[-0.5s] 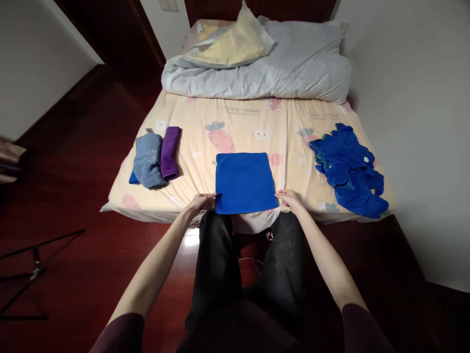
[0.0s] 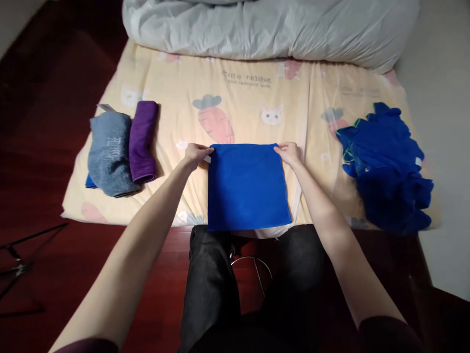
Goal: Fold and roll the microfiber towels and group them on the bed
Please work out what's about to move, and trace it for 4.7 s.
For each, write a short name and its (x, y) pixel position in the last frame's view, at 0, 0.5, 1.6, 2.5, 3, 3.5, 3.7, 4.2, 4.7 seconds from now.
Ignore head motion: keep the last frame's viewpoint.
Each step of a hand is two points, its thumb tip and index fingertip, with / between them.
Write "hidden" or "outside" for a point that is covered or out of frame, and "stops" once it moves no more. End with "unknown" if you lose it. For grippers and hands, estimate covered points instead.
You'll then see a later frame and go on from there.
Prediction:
blue microfiber towel: (247, 186) (246, 183) (247, 167) (247, 167) (247, 167) (248, 169) (248, 169) (248, 176) (247, 184)
left hand: (215, 150)/(210, 151) (211, 144)/(207, 144) (242, 137)/(237, 126) (240, 195)/(235, 177) (208, 232)/(208, 217) (209, 211)/(211, 200) (211, 208)/(214, 196) (206, 215)/(213, 204) (205, 222)/(211, 215)
right hand: (273, 148)/(277, 148) (273, 142)/(276, 145) (258, 138)/(258, 125) (254, 192)/(259, 174) (290, 225)/(284, 215) (287, 211)/(287, 203) (287, 211)/(286, 201) (285, 216)/(282, 208) (287, 222)/(283, 220)

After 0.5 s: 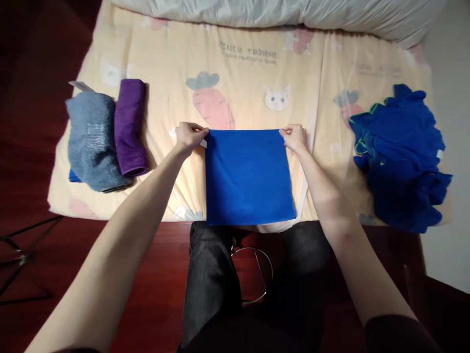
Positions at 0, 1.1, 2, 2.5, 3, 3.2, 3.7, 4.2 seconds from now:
blue microfiber towel: (248, 176) (249, 159) (249, 159) (249, 159) (250, 161) (249, 162) (250, 169) (249, 178)
left hand: (208, 133)/(203, 133) (243, 125)/(238, 112) (241, 190)/(236, 170) (208, 229)/(206, 213) (208, 207)/(210, 195) (210, 204)/(213, 191) (205, 211)/(212, 199) (204, 219)/(211, 211)
right hand: (278, 131)/(280, 134) (261, 126)/(262, 110) (256, 186)/(261, 167) (294, 222)/(288, 212) (292, 207)/(292, 198) (291, 207)/(290, 196) (289, 213)/(286, 204) (291, 219)/(287, 216)

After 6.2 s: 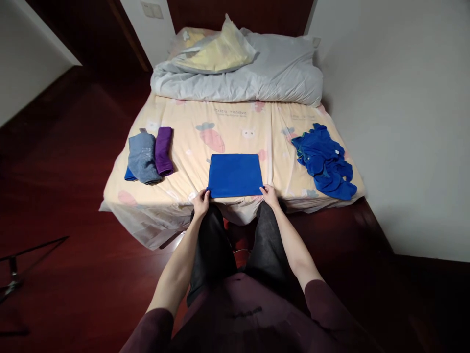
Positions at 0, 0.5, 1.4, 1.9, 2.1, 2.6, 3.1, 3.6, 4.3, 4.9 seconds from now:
left hand: (208, 191)/(210, 191) (209, 192)/(208, 191) (209, 192)/(209, 193) (209, 191)/(211, 191) (210, 193)/(214, 191) (218, 198)/(216, 188) (212, 198)/(215, 187) (209, 196)/(214, 187) (205, 191)/(206, 189) (206, 190)/(207, 190)

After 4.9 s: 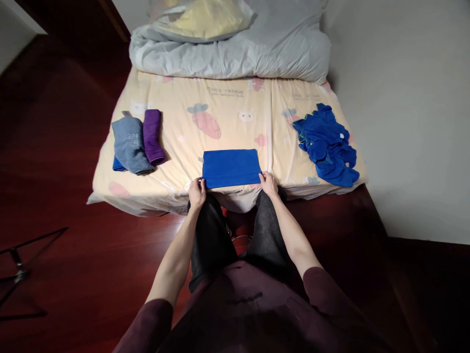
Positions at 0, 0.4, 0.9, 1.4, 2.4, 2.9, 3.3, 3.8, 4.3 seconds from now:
left hand: (203, 180)/(204, 179) (203, 179)/(204, 180) (210, 183)/(212, 179) (209, 188)/(210, 175) (203, 180)/(200, 174) (202, 182)/(201, 174) (203, 182)/(201, 175) (209, 183)/(208, 174) (207, 186)/(208, 174)

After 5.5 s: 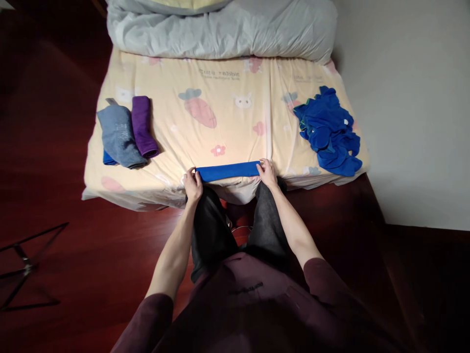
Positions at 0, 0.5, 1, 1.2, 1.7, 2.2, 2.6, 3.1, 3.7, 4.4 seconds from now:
blue microfiber towel: (228, 171) (229, 171) (230, 171) (229, 170) (227, 171) (232, 168) (221, 155) (145, 127) (133, 138) (132, 143)
left hand: (197, 172)/(196, 167) (197, 170)/(199, 168) (208, 175)/(204, 165) (222, 178)/(217, 165) (220, 191)/(214, 182) (214, 166)/(210, 175) (202, 143)/(203, 144) (135, 122)/(119, 118) (127, 137)/(108, 130) (103, 135)/(39, 119)
right hand: (258, 165)/(259, 160) (257, 166)/(257, 164) (252, 169)/(246, 163) (237, 174)/(234, 164) (246, 171)/(243, 164) (249, 175)/(243, 165) (238, 170)/(236, 163) (136, 156)/(146, 141) (125, 159)/(132, 148) (123, 162)/(130, 131)

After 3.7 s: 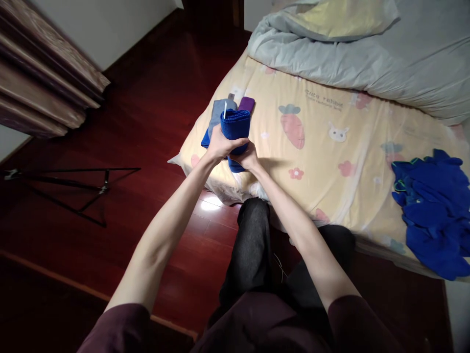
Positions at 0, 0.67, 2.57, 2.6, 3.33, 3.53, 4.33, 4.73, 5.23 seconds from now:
blue microfiber towel: hidden hidden (456, 221) (456, 220) hidden hidden (338, 264) (344, 269) (314, 274)
left hand: (247, 140)/(236, 128) (237, 135)/(202, 105) (263, 246)/(263, 243) (263, 246)/(263, 243) (268, 248)/(268, 245) (272, 248)/(272, 246) (319, 316)/(314, 291) (312, 304)/(308, 294) (236, 260)/(233, 250)
right hand: (226, 153)/(235, 145) (226, 157)/(242, 132) (433, 192)/(431, 185) (435, 191)/(430, 183) unknown

